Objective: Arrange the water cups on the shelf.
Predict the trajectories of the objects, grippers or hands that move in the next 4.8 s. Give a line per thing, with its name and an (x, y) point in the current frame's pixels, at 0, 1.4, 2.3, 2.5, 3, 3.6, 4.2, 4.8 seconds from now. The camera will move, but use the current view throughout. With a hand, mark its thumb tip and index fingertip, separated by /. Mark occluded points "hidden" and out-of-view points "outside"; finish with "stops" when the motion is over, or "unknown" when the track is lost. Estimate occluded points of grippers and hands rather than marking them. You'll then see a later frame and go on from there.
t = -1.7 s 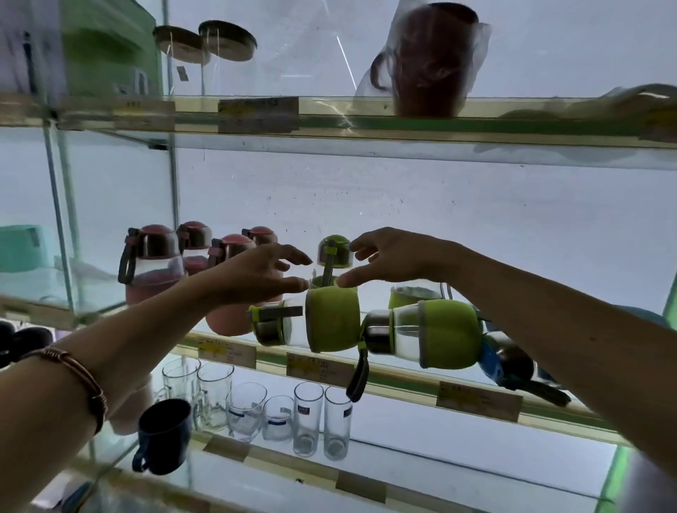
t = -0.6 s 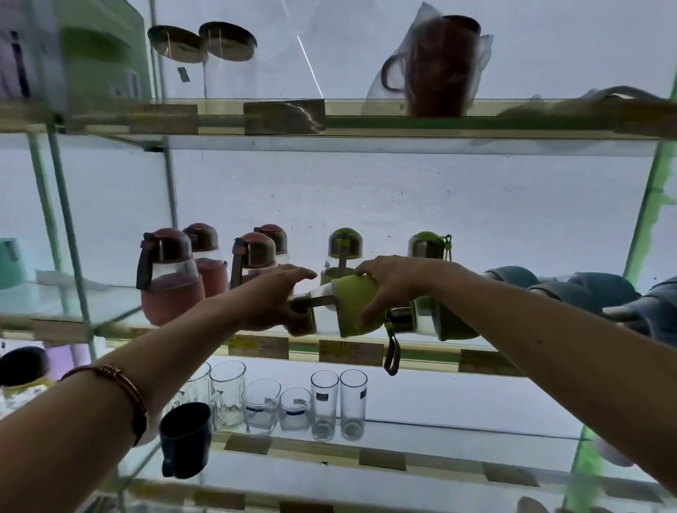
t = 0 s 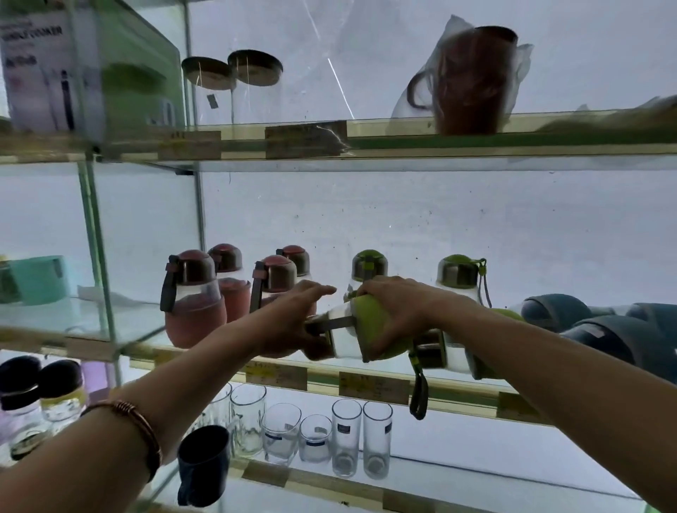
green-sleeved glass bottle: (360, 328) (364, 280) (364, 292) (362, 294) (363, 315) (366, 315) (364, 314) (375, 319)
left hand: (327, 339)/(337, 283) (380, 251)/(363, 231) (375, 263)/(363, 226) (376, 273)/(366, 236) (372, 304)/(366, 262) (373, 302)/(369, 276) (372, 305)/(353, 276) (474, 317)/(464, 278)
right hand: (361, 354)/(353, 296) (352, 310)/(369, 278) (352, 324)/(379, 285) (358, 322)/(375, 281) (353, 340)/(372, 310) (360, 342)/(372, 316) (379, 344)/(403, 297) (525, 336)/(533, 272)

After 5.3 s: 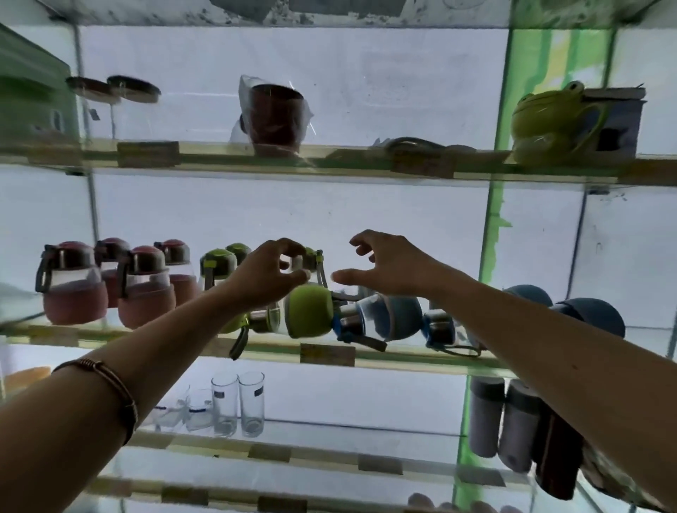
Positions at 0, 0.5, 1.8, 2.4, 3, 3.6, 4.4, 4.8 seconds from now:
green-sleeved glass bottle: (307, 275) (307, 275) (301, 241) (305, 238) (299, 248) (294, 270) (276, 272) (276, 272)
left hand: (309, 269)/(305, 244) (300, 244)/(290, 224) (310, 224)/(301, 205) (299, 221)/(313, 216) (309, 237)/(303, 214) (308, 273)/(303, 248) (295, 259)/(298, 246) (289, 286)/(294, 275)
right hand: (332, 274)/(347, 237) (324, 262)/(342, 232) (317, 252)/(332, 234) (298, 255)/(311, 244) (298, 267)/(310, 248) (302, 289)/(321, 288) (311, 267)/(316, 262) (289, 289)/(297, 275)

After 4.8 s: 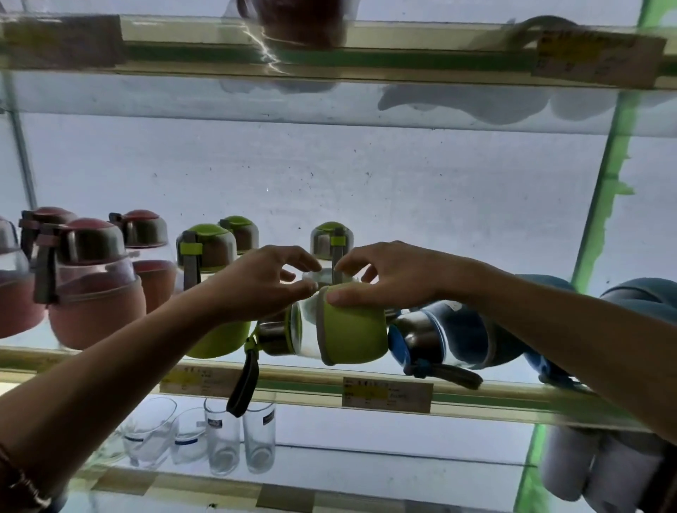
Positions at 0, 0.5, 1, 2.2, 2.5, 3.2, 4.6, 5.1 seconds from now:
green-sleeved glass bottle: (323, 327) (326, 323) (334, 258) (346, 241) (329, 250) (337, 237) (320, 288) (327, 301)
left hand: (321, 285)/(325, 266) (297, 301)/(307, 281) (309, 224)/(298, 215) (358, 195)/(318, 167) (347, 215)/(329, 176) (351, 193)/(328, 184) (342, 266)/(333, 227) (342, 278)/(339, 235)
right hand: (324, 290)/(329, 265) (324, 345)/(324, 281) (327, 279)/(357, 220) (311, 273)/(363, 216) (316, 295)/(333, 248) (305, 274)/(357, 219) (319, 310)/(326, 276) (324, 325)/(331, 291)

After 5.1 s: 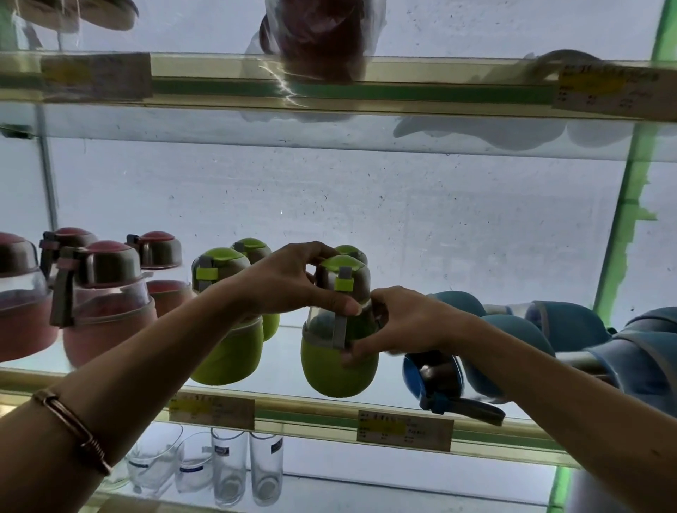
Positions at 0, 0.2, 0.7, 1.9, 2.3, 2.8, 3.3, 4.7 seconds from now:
blue-sleeved glass bottle: (442, 311) (442, 311) (442, 311) (442, 311) (442, 311) (437, 320) (455, 286) (481, 241)
left hand: (357, 306)/(354, 260) (363, 311)/(363, 270) (359, 313)/(365, 271) (424, 273)/(424, 249) (421, 266)/(419, 251) (420, 264)/(415, 254) (418, 258)/(413, 240) (498, 211)/(464, 205)
right hand: (338, 354)/(344, 317) (343, 356)/(341, 319) (338, 358)/(345, 322) (473, 279)/(467, 263) (435, 316)/(424, 289) (434, 331)/(416, 301) (446, 305)/(435, 263) (451, 272)/(453, 246)

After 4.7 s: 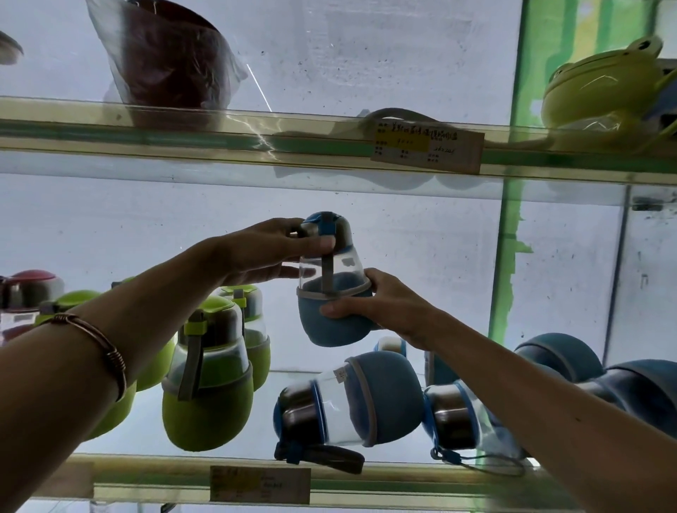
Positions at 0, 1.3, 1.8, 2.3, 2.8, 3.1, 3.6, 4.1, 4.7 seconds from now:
blue-sleeved glass bottle: (332, 280) (324, 317) (330, 334) (335, 335) (337, 350) stops
blue-sleeved glass bottle: (350, 402) (350, 402) (350, 402) (350, 402) (350, 402) (350, 402) (351, 401) (358, 395) (357, 332)
left hand: (338, 253)/(340, 242) (323, 294)/(336, 269) (324, 322)/(344, 292) (337, 324)/(350, 286) (345, 307)/(352, 278) (348, 362)/(347, 327) (326, 426)/(322, 358) (329, 417)/(334, 361) (334, 308)/(321, 316)
right hand: (326, 309)/(336, 281) (317, 348)/(326, 317) (330, 355)/(342, 325) (346, 352)/(355, 329) (368, 318)/(372, 299) (378, 353)/(371, 313) (376, 414)/(366, 339) (378, 436)/(367, 357) (353, 383)/(397, 304)

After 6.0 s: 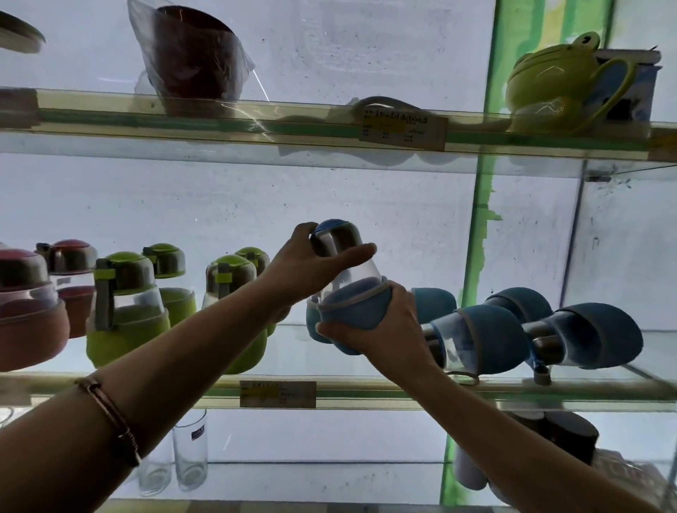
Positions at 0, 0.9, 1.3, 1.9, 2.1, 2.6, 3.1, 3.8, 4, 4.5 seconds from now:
blue-sleeved glass bottle: (349, 286) (341, 304) (347, 296) (334, 313) (334, 317) (333, 317) stops
left hand: (374, 245)/(333, 231) (349, 275)/(353, 237) (360, 271)/(338, 249) (334, 288)/(341, 249) (344, 295)/(332, 256) (346, 292)/(344, 260) (347, 297)/(337, 272) (392, 253)/(391, 239) (398, 262)/(396, 250) (398, 274)/(392, 257)
right hand: (314, 329)/(361, 286) (332, 351)/(337, 308) (323, 335)/(363, 287) (317, 346)/(346, 302) (319, 354)/(346, 309) (319, 345)/(341, 321) (316, 351)/(335, 322) (399, 281)/(406, 256) (412, 276)/(415, 255) (406, 306)/(413, 289)

